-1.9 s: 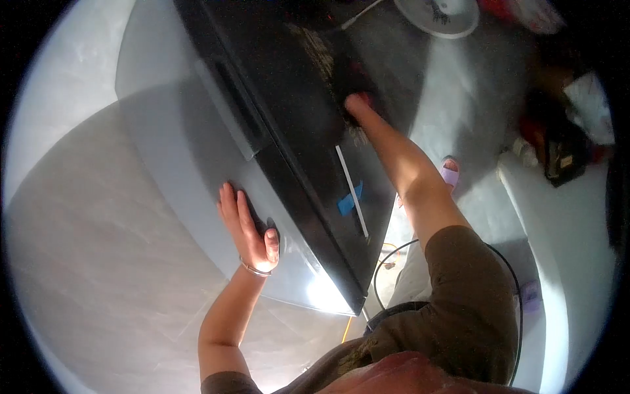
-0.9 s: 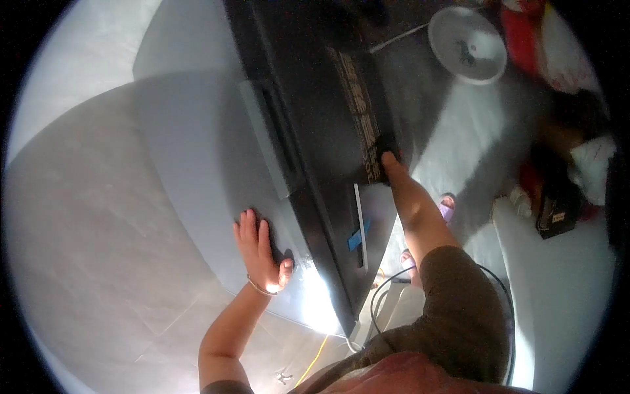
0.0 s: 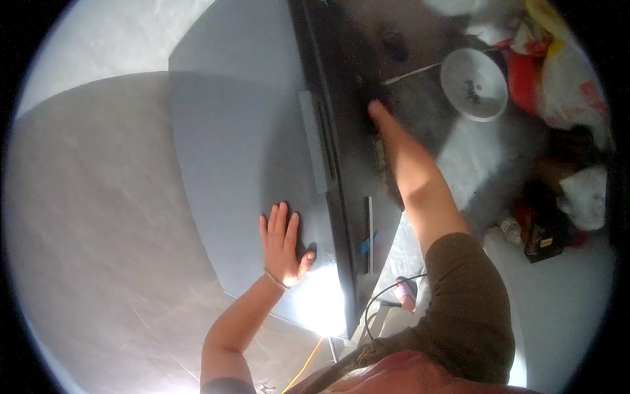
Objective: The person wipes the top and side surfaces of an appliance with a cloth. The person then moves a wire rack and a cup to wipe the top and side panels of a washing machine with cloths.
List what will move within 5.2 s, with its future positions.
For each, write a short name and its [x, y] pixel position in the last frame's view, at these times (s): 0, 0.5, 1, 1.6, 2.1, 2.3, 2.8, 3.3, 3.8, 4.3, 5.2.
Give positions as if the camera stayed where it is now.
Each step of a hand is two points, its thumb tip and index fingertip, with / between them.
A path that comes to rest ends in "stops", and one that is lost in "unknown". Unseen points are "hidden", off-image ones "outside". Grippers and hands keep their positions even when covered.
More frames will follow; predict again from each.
pink and dark gray cloth: [374, 97] [389, 155] [303, 221] [288, 318] [314, 270] [324, 250] [311, 272] outside outside outside outside
left hand: [315, 253]/[295, 215] [310, 257]/[289, 219] [275, 258]/[258, 247] outside outside outside outside outside outside outside unknown
right hand: [351, 107]/[355, 92] [374, 164]/[374, 138] [293, 237]/[287, 222] [281, 327]/[281, 320] [293, 303]/[294, 293] [311, 266]/[313, 254] [293, 283]/[297, 269] outside outside outside outside

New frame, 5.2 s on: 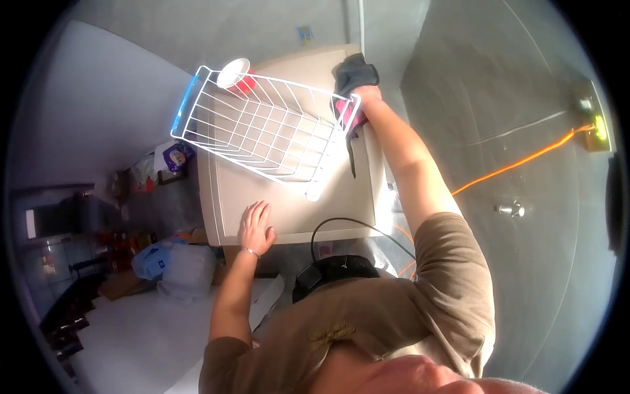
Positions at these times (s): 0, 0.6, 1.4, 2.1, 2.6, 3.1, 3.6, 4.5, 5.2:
pink and dark gray cloth: [353, 87] [347, 65] [363, 156] [361, 158] [359, 159] [350, 145] [342, 194] [351, 179] [334, 120]
white wire basket with blue handle: [268, 130] [268, 130] [268, 130] [256, 131] [180, 240] [188, 268] [184, 258] stops
right hand: [348, 87]/[350, 85] [340, 59]/[342, 56] [354, 157]/[362, 140] unknown

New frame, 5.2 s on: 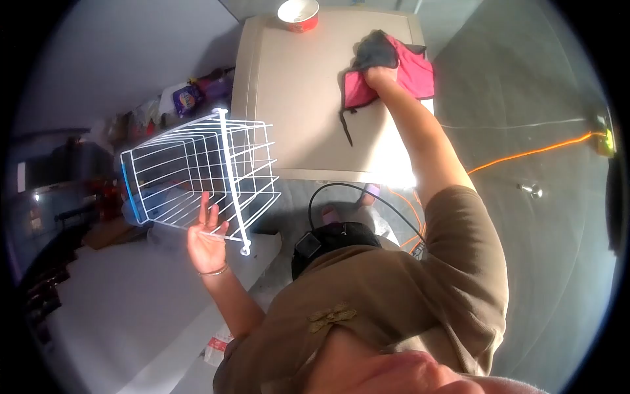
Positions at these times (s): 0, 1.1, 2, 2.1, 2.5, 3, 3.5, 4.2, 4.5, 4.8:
pink and dark gray cloth: [388, 69] [376, 106] [389, 141] [396, 144] [409, 77] [345, 93] [320, 118] [318, 56] [313, 85] [313, 110]
left hand: [199, 227]/[203, 197] [204, 228]/[206, 200] [197, 225]/[203, 198] [197, 225]/[203, 199] [199, 228]/[202, 201] [199, 227]/[202, 200] [197, 226]/[201, 199] [216, 232]/[221, 217] [210, 231]/[213, 211] [205, 227]/[208, 200]
right hand: [366, 50]/[369, 47] [346, 109]/[346, 88] [380, 182]/[374, 163] [386, 180]/[377, 160] [391, 73]/[394, 58] [315, 101]/[314, 83] [312, 148]/[298, 132] [289, 57]/[297, 54] [283, 99]/[283, 83] [283, 148]/[277, 127]

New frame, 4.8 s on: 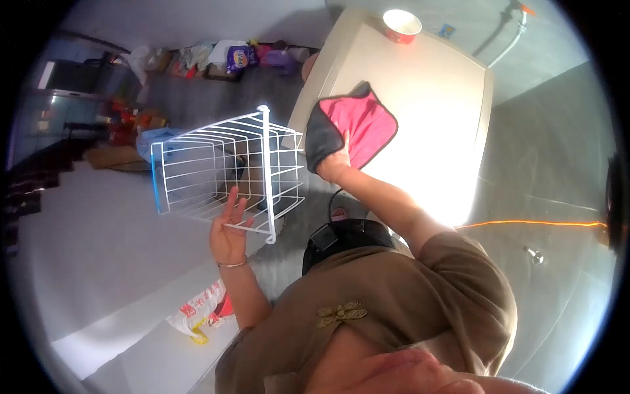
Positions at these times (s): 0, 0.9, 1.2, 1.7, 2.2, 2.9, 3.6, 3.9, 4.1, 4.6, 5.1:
pink and dark gray cloth: [351, 128] [353, 88] [342, 125] [373, 169] [426, 186] [355, 148] [429, 189] [397, 169] [376, 148] [370, 150] [396, 158]
white wire basket with blue handle: [228, 172] [234, 182] [240, 181] [237, 192] [237, 188] stops
left hand: [223, 217]/[231, 192] [229, 221]/[237, 204] [231, 218]/[239, 200] [222, 231]/[233, 208] [223, 228]/[233, 205] stops
right hand: [313, 157]/[313, 134] [323, 83]/[332, 69] [312, 148]/[312, 128] [372, 188]/[372, 170] [409, 207]/[410, 186] [335, 175]/[330, 159] [419, 218]/[423, 194] [376, 194]/[368, 174] [347, 153]/[346, 132] [357, 178]/[347, 165] [380, 172]/[376, 153]

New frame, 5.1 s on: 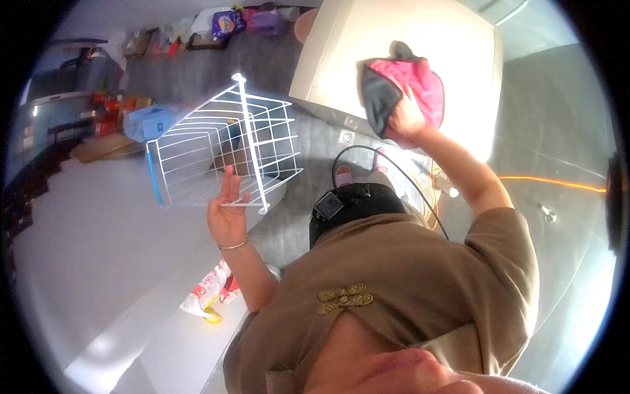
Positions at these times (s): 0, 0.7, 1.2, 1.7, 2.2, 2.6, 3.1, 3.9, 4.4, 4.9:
pink and dark gray cloth: [402, 95] [393, 98] [438, 64] [374, 37] outside [349, 66] [369, 23] [429, 103] [396, 45] [390, 73]
left hand: [219, 200]/[226, 171] [220, 202]/[227, 171] [221, 201]/[227, 172] [223, 200]/[227, 182] [232, 203]/[233, 197] [226, 203]/[229, 195] [228, 202]/[233, 185] [222, 200]/[227, 178] [225, 204]/[228, 199] [224, 203]/[227, 180]
right hand: [386, 112]/[378, 92] [391, 131]/[383, 116] [429, 57]/[437, 39] [368, 24]/[362, 13] outside [347, 67]/[334, 64] [357, 24]/[358, 13] [432, 89]/[420, 83] [375, 46]/[378, 32] [383, 83]/[369, 70]

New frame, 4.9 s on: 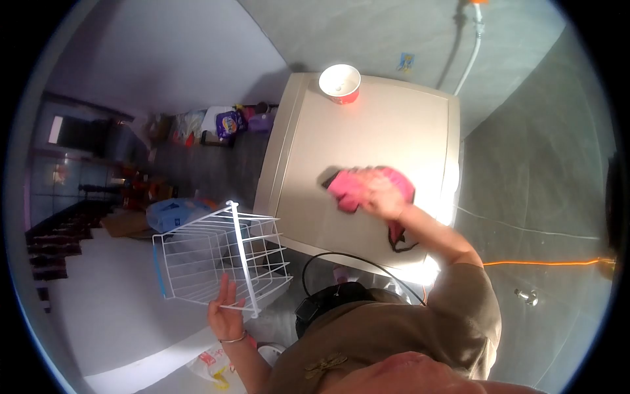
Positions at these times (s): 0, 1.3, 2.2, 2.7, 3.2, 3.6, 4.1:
pink and dark gray cloth: [372, 192] [407, 145] stops
red and white paper cup: [340, 84] [346, 87] [342, 89] [336, 92] [338, 121] [345, 144] [348, 142]
right hand: [365, 202]/[352, 191] [365, 112]/[358, 102] [354, 117]/[351, 108] [343, 121]/[343, 114] [352, 145]/[347, 140] [355, 158]/[357, 152] [354, 154]/[351, 150]

